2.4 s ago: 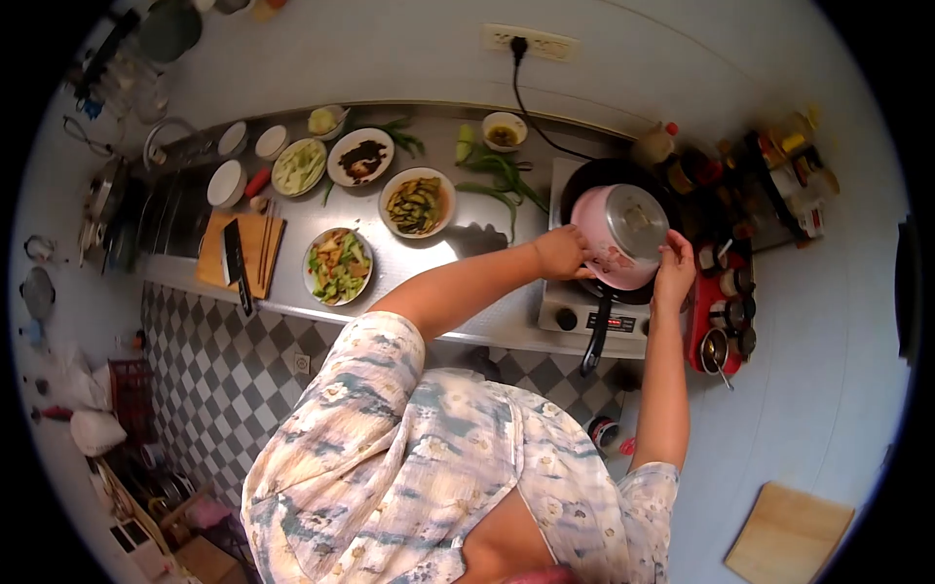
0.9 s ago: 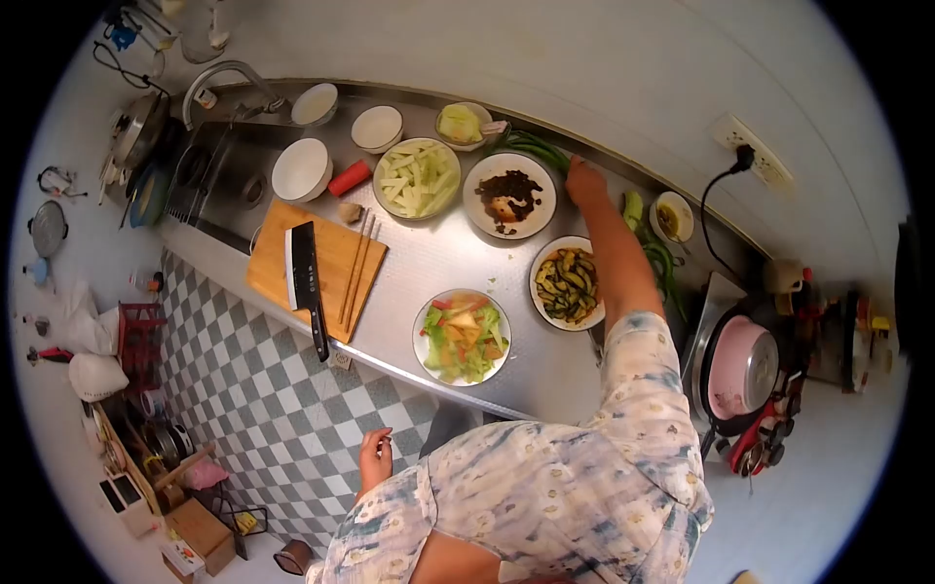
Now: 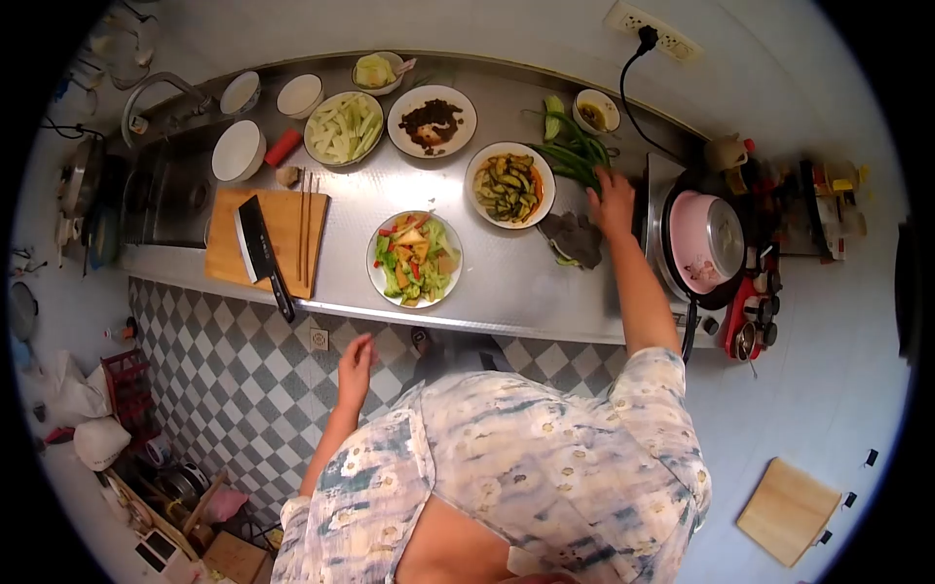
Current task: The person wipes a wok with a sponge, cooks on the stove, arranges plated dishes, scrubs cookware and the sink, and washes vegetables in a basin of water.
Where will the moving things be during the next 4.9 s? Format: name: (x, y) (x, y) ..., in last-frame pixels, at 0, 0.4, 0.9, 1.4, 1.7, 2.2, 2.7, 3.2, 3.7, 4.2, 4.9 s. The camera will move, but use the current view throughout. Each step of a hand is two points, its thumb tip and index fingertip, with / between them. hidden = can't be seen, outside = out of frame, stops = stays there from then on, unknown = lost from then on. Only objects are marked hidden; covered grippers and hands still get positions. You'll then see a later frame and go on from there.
gray and green cleaning cloth: (571, 239) (562, 246) (532, 276) (449, 216) (407, 190) (473, 267) (529, 276) (428, 283) (364, 198) (335, 240) (327, 253)
white plate of lettuce stir-fry: (415, 258) (414, 259) (414, 261) (359, 272) (338, 265) (399, 226) (427, 231) (423, 216) stops
pair of wooden chopsticks: (305, 226) (305, 226) (305, 226) (305, 226) (305, 226) (305, 226) (305, 226) (305, 226) (305, 226) (305, 226) (277, 213)
left hand: (370, 348)/(371, 337) (392, 302)/(394, 288) (387, 298)/(389, 282) (332, 309)/(333, 289) (311, 305)/(314, 285) (370, 260)/(375, 246) (395, 264)/(401, 249) (395, 253)/(400, 241) (311, 355)/(315, 344) (298, 269)/(292, 250) (278, 250)/(276, 242)
right hand: (591, 194)/(597, 167) (568, 256)/(572, 239) (518, 291)/(538, 264) (430, 240)/(454, 209) (406, 213)/(401, 194) (487, 277)/(480, 258) (526, 292)/(535, 268) (427, 304)/(426, 277) (349, 221)/(358, 195) (329, 264)/(320, 243) (310, 281)/(310, 263)

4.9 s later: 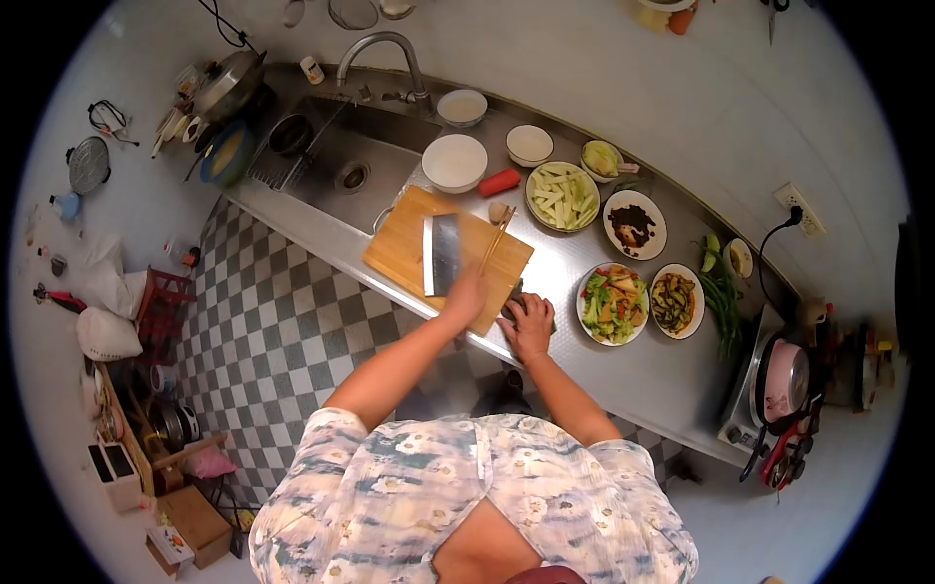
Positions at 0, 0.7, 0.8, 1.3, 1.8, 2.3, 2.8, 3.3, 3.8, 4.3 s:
gray and green cleaning cloth: (516, 301) (468, 280) (412, 241) (352, 183) (323, 171) (275, 176) (245, 177) (224, 188) (218, 185) (233, 169)
pair of wooden chopsticks: (495, 244) (275, 264) (279, 253) (297, 175) (315, 145) (271, 149) (236, 156) (218, 171) (212, 171) (225, 144)
small white bowl with blue pattern: (462, 108) (462, 108) (462, 108) (462, 108) (463, 107) (420, 122) (304, 140) (239, 119) (213, 121) (292, 127)
left hand: (483, 279)/(481, 270) (281, 295)/(286, 286) (283, 285)/(289, 275) (300, 203)/(302, 200) (319, 177)/(319, 172) (272, 183)/(273, 178) (242, 182)/(243, 179) (222, 188)/(224, 193) (215, 186)/(219, 190) (229, 171)/(232, 172)
right hand: (502, 320)/(511, 304) (465, 255)/(473, 253) (409, 236)/(421, 234) (353, 164)/(357, 168) (458, 120)/(462, 125) (416, 139)/(424, 137) (308, 152)/(323, 146) (244, 123)/(254, 115) (226, 120)/(218, 110) (294, 138)/(310, 124)

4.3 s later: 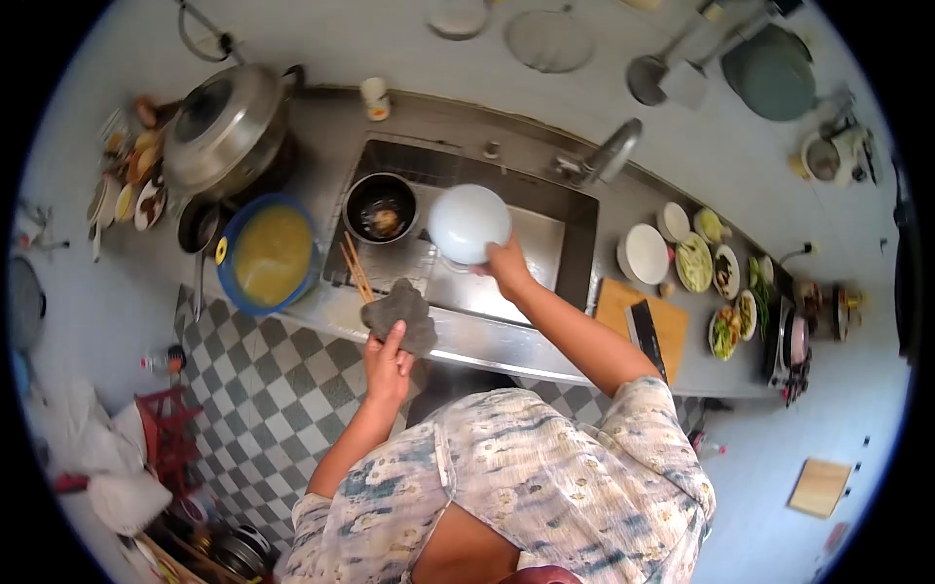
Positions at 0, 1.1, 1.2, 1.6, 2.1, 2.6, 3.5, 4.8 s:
gray and green cleaning cloth: (400, 315) (511, 294) (514, 293) (531, 285) (564, 272) (579, 253) (636, 191) (592, 138)
pair of wooden chopsticks: (358, 272) (477, 244) (481, 243) (505, 232) (547, 222) (560, 216) (470, 280) (444, 284)
small white bowl with blue pattern: (469, 223) (652, 189) (653, 188) (683, 216) stops
left hand: (401, 324)/(396, 319) (514, 306)/(501, 304) (517, 306)/(504, 303) (534, 297)/(521, 293) (564, 279)/(554, 278) (571, 258)/(570, 258) (496, 317)/(490, 306) (476, 317)/(470, 306)
right hand: (491, 247)/(498, 219) (641, 193)/(642, 191) (644, 192)/(644, 191) (689, 231)/(682, 234) (684, 233)/(682, 240) (590, 246)/(581, 230) (631, 200)/(633, 187) (602, 132)/(595, 126)

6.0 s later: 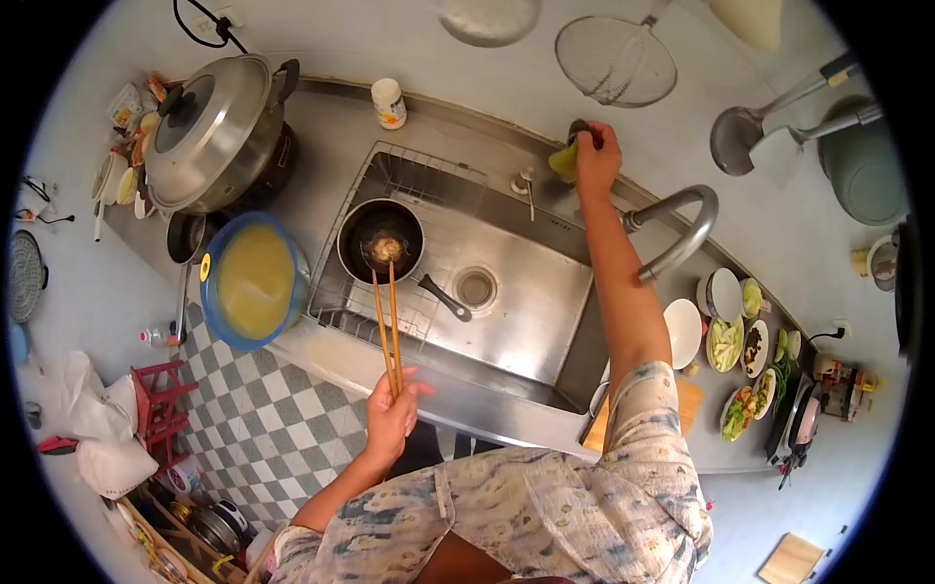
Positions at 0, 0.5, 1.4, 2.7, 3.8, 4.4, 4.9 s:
gray and green cleaning cloth: (571, 152) (443, 131) (553, 182) (568, 195) (580, 327) (301, 348) (403, 390)
pair of wooden chopsticks: (389, 331) (350, 332) (380, 323) (459, 358) (294, 447) (218, 489) (260, 464)
left hand: (414, 387)/(414, 370) (372, 384)/(373, 368) (401, 382)/(404, 366) (488, 411)/(487, 396) (337, 483)/(333, 468) (253, 515)/(248, 504) (290, 504)/(289, 491)
right hand: (583, 131)/(587, 124) (448, 145)/(440, 135) (566, 199)/(566, 187) (629, 210)/(618, 203) (598, 319)/(591, 302) (294, 381)/(283, 356) (420, 432)/(407, 414)

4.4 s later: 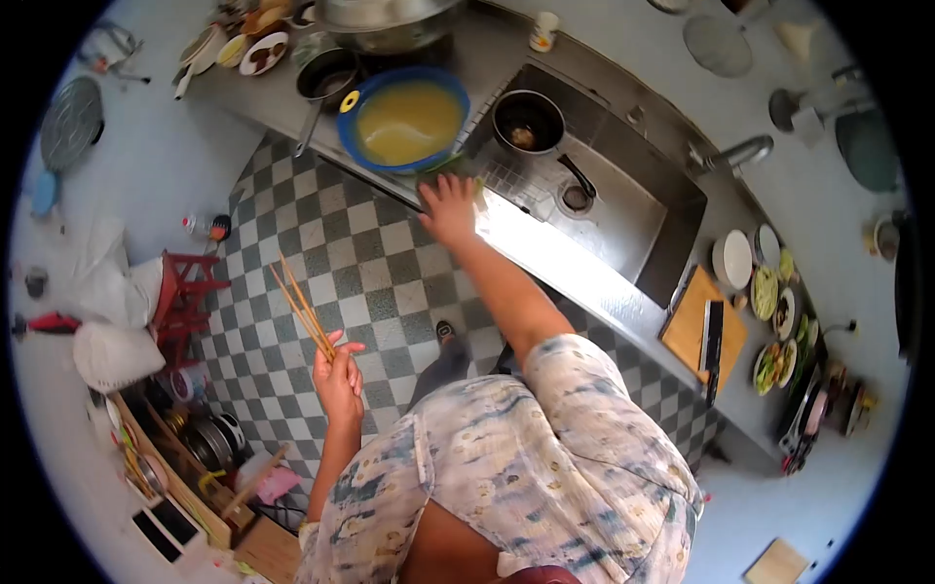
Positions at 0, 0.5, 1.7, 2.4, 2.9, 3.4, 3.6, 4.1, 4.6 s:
gray and green cleaning cloth: (450, 180) (543, 234) (660, 287) (653, 279) (648, 274) (625, 186) (483, 109) (385, 114) (390, 113)
pair of wooden chopsticks: (304, 310) (385, 274) (518, 177) (715, 289) (730, 296) (709, 292) stops
left hand: (343, 347)/(339, 333) (406, 328)/(408, 314) (485, 192)/(488, 182) (689, 281)/(696, 277) (706, 299)/(718, 292) (572, 190)/(575, 163) (464, 114)/(462, 103) (373, 124)/(374, 102) (367, 85)/(388, 103)
right hand: (427, 213)/(428, 184) (545, 282)/(542, 257) (665, 312)/(660, 304) (646, 283)/(653, 272) (633, 281)/(645, 273) (648, 189)/(646, 166) (514, 94)/(504, 85) (418, 134)/(408, 117) (391, 97)/(389, 104)

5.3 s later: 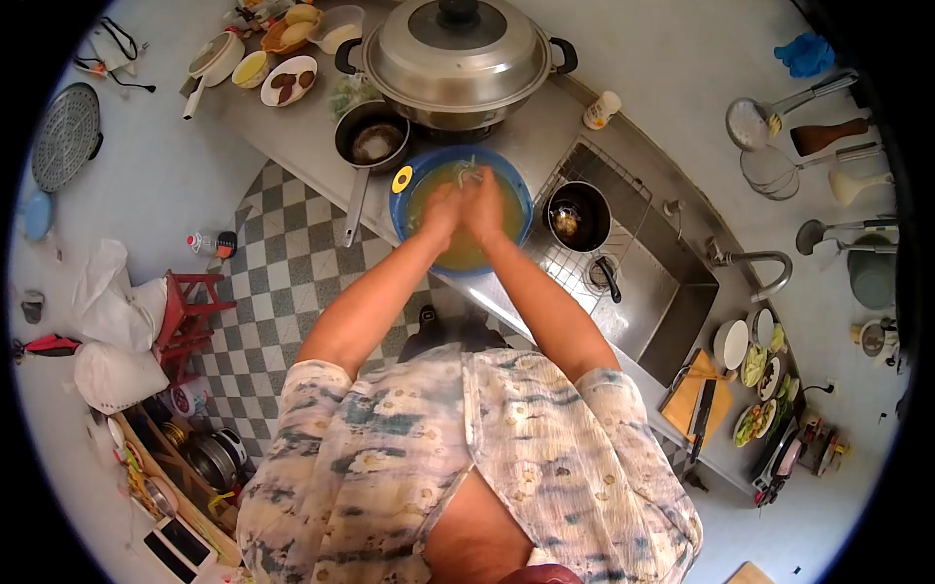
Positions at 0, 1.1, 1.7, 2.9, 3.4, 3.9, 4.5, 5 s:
gray and green cleaning cloth: (466, 178) (465, 216) (470, 195) (486, 220) (471, 223) hidden hidden (552, 204)
left hand: (455, 187)/(456, 182) (456, 174)/(471, 174) (457, 177)/(481, 183) (479, 215)/(484, 207) (491, 231)/(496, 214) (475, 213)/(473, 205) (479, 204)/(489, 198) (544, 208)/(539, 186)
right hand: (464, 177)/(480, 167) (468, 190)/(465, 195) (480, 183)/(483, 184) (477, 229)/(471, 230) (480, 210)/(470, 193) (480, 219)/(482, 203) (460, 219)/(459, 216) (557, 218)/(571, 200)

